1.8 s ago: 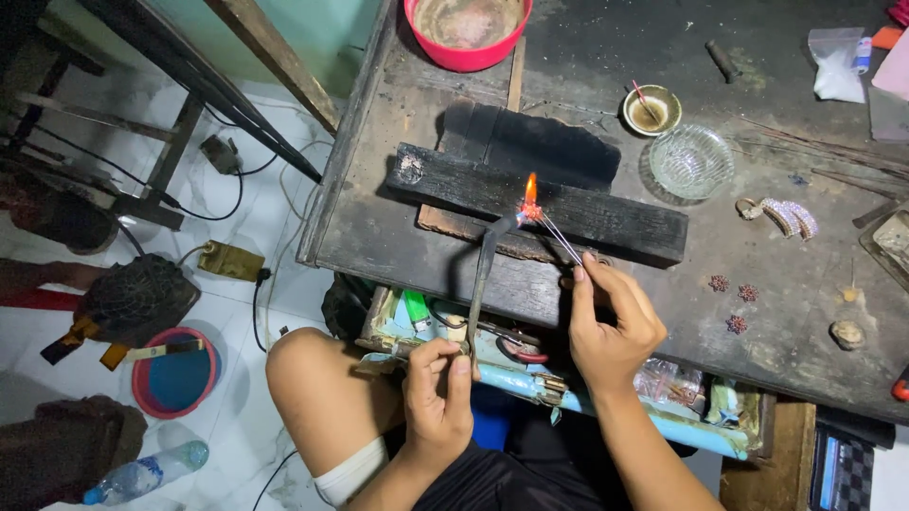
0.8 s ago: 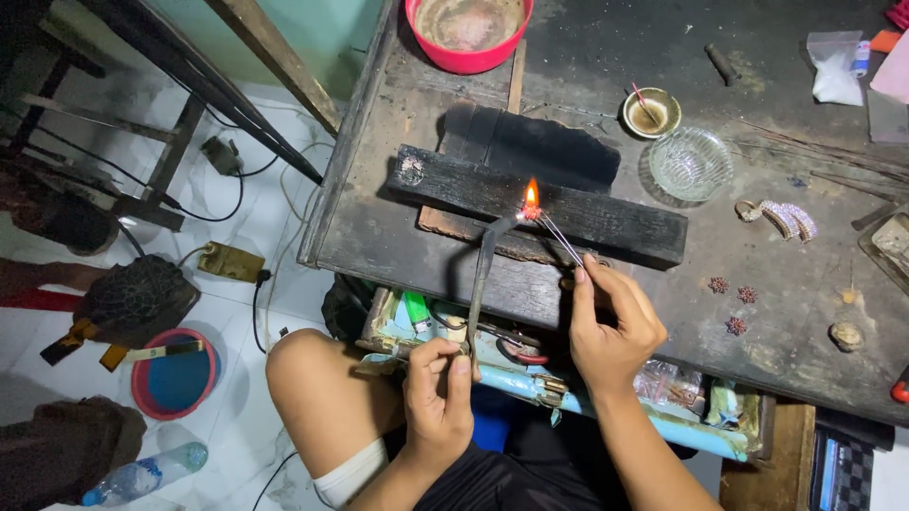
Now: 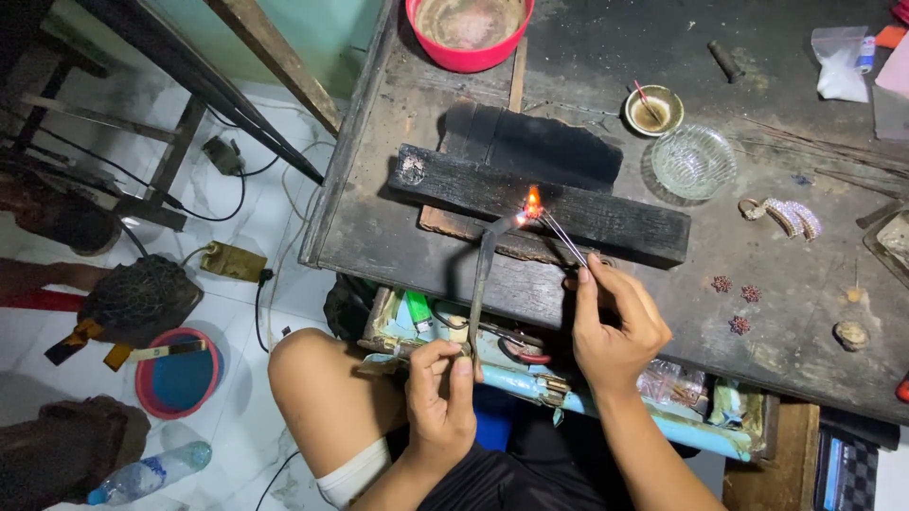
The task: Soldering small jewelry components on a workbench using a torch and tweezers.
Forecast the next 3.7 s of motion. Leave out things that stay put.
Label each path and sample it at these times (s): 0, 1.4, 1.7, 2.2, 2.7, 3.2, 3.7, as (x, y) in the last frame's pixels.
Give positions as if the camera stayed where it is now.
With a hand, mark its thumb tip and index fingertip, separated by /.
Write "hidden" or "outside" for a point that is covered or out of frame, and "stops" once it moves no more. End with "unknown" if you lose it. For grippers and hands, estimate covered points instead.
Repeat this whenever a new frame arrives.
metal soldering torch: (476, 304) (476, 300) (484, 300) (482, 294) (473, 291) (136, 267) hidden
left hand: (463, 364)/(461, 352) (463, 360)/(463, 345) (469, 361)/(469, 345) (464, 350)/(469, 338) (456, 347)/(459, 333) (147, 301)/(147, 295) (300, 158)/(310, 158)
right hand: (589, 269)/(590, 262) (589, 274)/(592, 265) (590, 273)/(591, 266) (591, 271)/(595, 265) (588, 273)/(592, 267) (587, 280)/(590, 273) (584, 288)/(590, 286)

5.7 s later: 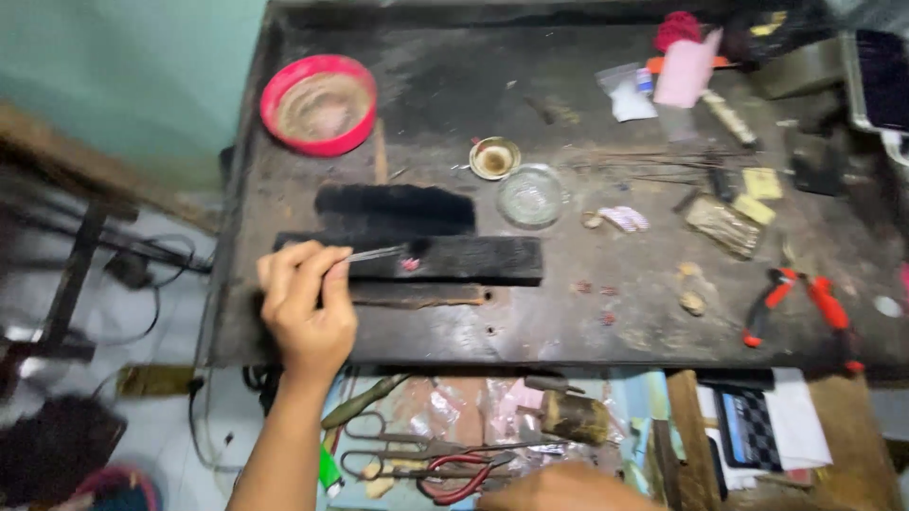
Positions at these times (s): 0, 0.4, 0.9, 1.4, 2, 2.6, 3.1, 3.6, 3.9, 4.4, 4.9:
metal tweezers: (362, 255) (365, 259) (364, 259) (356, 256) (285, 306) (265, 315) (247, 311) (241, 308) (239, 310) (267, 299) (340, 272)
left hand: (333, 258)/(345, 252) (342, 260)/(356, 257) (348, 260)/(363, 257) (331, 264)/(339, 253) (291, 308)/(296, 303) (269, 316)/(260, 309) (258, 312)/(262, 307) (262, 306)/(270, 305) (262, 308)/(290, 304) (274, 306)/(310, 283) (323, 284)/(331, 271)
right hand: outside (502, 450)/(503, 451) (494, 455)/(496, 452) (493, 451)/(498, 448) (493, 454)/(492, 451) (502, 426)/(497, 407) (497, 432)/(490, 414) (496, 435)/(491, 417) (498, 437)/(491, 419) (499, 442)/(492, 421) (492, 442)/(486, 421)

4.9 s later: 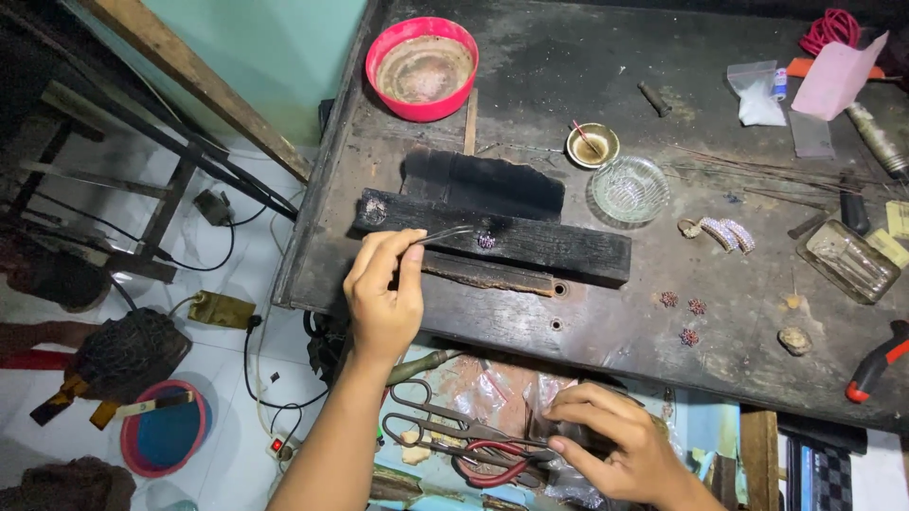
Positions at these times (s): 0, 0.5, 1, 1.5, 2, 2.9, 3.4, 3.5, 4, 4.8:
metal tweezers: (430, 237) (449, 226) stops
left hand: (412, 247)/(422, 235) (428, 221)/(442, 225) (437, 230)/(449, 227) (440, 230)/(450, 227) (423, 230)/(440, 226) stops
right hand: (551, 438)/(547, 415) (563, 416)/(562, 402) (566, 419)/(564, 403) (559, 418)/(556, 403) (559, 422)/(557, 406) (556, 425)/(552, 407) stops

